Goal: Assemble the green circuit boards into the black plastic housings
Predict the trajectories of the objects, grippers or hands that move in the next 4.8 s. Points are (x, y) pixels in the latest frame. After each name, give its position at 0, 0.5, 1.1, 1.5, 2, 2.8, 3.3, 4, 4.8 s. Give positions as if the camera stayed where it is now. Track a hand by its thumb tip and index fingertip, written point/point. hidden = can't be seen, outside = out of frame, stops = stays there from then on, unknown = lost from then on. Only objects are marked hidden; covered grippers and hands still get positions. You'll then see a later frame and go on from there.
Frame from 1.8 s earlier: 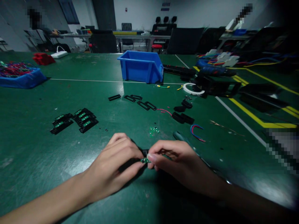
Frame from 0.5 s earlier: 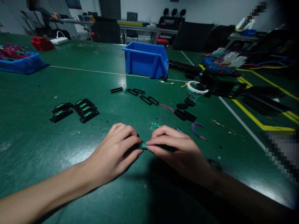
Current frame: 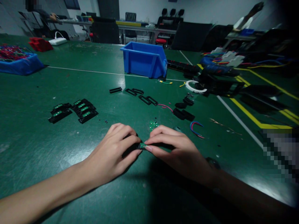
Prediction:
small green circuit board: (143, 146) (147, 147) (147, 146) (146, 146) (146, 146) (147, 146) (147, 147) (146, 147) (148, 149)
black plastic housing: (141, 147) (145, 149) (146, 148) (146, 149) (146, 149) (147, 149) (147, 149) (146, 149) (148, 152)
left hand: (140, 150)/(143, 145) (139, 151)/(147, 148) (139, 158)/(147, 157) (139, 159)/(148, 156) (140, 157)/(148, 157) (140, 157)/(145, 158) (140, 156)/(145, 158) (140, 157)/(145, 158) (141, 161)/(147, 162)
right hand: (149, 146)/(145, 146) (150, 148)/(145, 146) (158, 157)/(153, 157) (157, 161)/(150, 158) (157, 161)/(152, 161) (159, 156)/(152, 158) (158, 156)/(152, 158) (158, 157)/(152, 159) (154, 145)/(150, 151)

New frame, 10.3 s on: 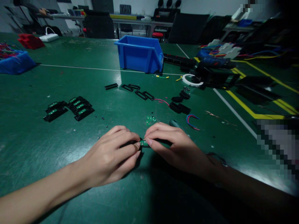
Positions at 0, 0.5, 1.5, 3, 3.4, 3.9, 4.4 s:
small green circuit board: (143, 143) (144, 143) (144, 143) (142, 153) (140, 155) (142, 151) (139, 155)
black plastic housing: (143, 146) (144, 147) (144, 146) (142, 156) (140, 158) (141, 154) (138, 158)
left hand: (136, 153)/(142, 154) (136, 153)/(142, 153) (136, 153)/(142, 154) (136, 172)/(139, 164) (131, 174)/(138, 161) (131, 168)/(142, 154) (130, 166)/(139, 150)
right hand: (149, 140)/(146, 147) (149, 140)/(146, 146) (149, 139)/(145, 145) (148, 148)/(144, 150) (148, 149)/(144, 150) (150, 150)/(144, 152) (146, 162)/(143, 154)

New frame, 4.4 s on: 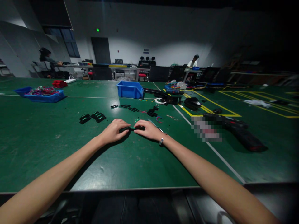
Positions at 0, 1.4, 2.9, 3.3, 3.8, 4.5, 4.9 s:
left hand: (129, 132)/(132, 127) (130, 132)/(133, 129) (129, 124)/(130, 127) stops
right hand: (136, 132)/(134, 129) (134, 131)/(130, 128) (134, 126)/(129, 125) (134, 125)/(129, 123) (134, 125)/(130, 122) (134, 125)/(128, 125) (134, 125)/(129, 125)

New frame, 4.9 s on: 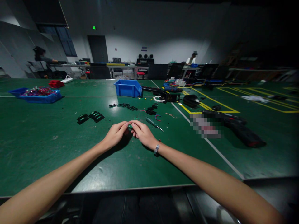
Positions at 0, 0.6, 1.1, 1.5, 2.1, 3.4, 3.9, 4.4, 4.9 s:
small green circuit board: (130, 126) (131, 128) (131, 131) (131, 131) (132, 132) (138, 136) stops
black plastic housing: (130, 128) (131, 130) (132, 133) (132, 133) (133, 134) (139, 138) stops
green-handled screwdriver: (154, 124) (154, 124) (151, 121) (150, 120) (149, 120) (149, 120) (147, 123) (145, 124) (143, 125)
left hand: (129, 124)/(132, 130) (131, 130)/(134, 128) (132, 134)/(134, 132) (129, 133)/(131, 131) (130, 137)/(134, 133) (137, 140)/(139, 140) (138, 141)/(140, 138) (139, 141)/(138, 139) (139, 141)/(138, 139)
right hand: (132, 124)/(128, 124) (133, 125)/(130, 129) (142, 120)/(140, 120) (147, 121)/(148, 118) (147, 121)/(147, 118) (146, 110)/(150, 122) (143, 112)/(148, 123) (142, 112)/(147, 124) (138, 114)/(145, 124)

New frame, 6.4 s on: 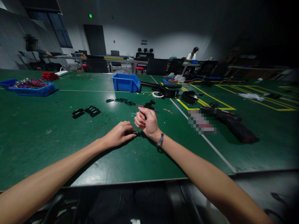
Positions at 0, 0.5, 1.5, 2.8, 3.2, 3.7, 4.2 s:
small green circuit board: (136, 133) (136, 132) (136, 132) (131, 124) stops
black plastic housing: (137, 134) (137, 133) (137, 134) (131, 126) stops
left hand: (137, 136)/(135, 134) (137, 136)/(135, 134) (134, 134)/(133, 134) (129, 126)/(130, 127) stops
right hand: (139, 108)/(146, 119) (139, 108)/(145, 120) (144, 104)/(150, 116) (134, 124)/(134, 125) stops

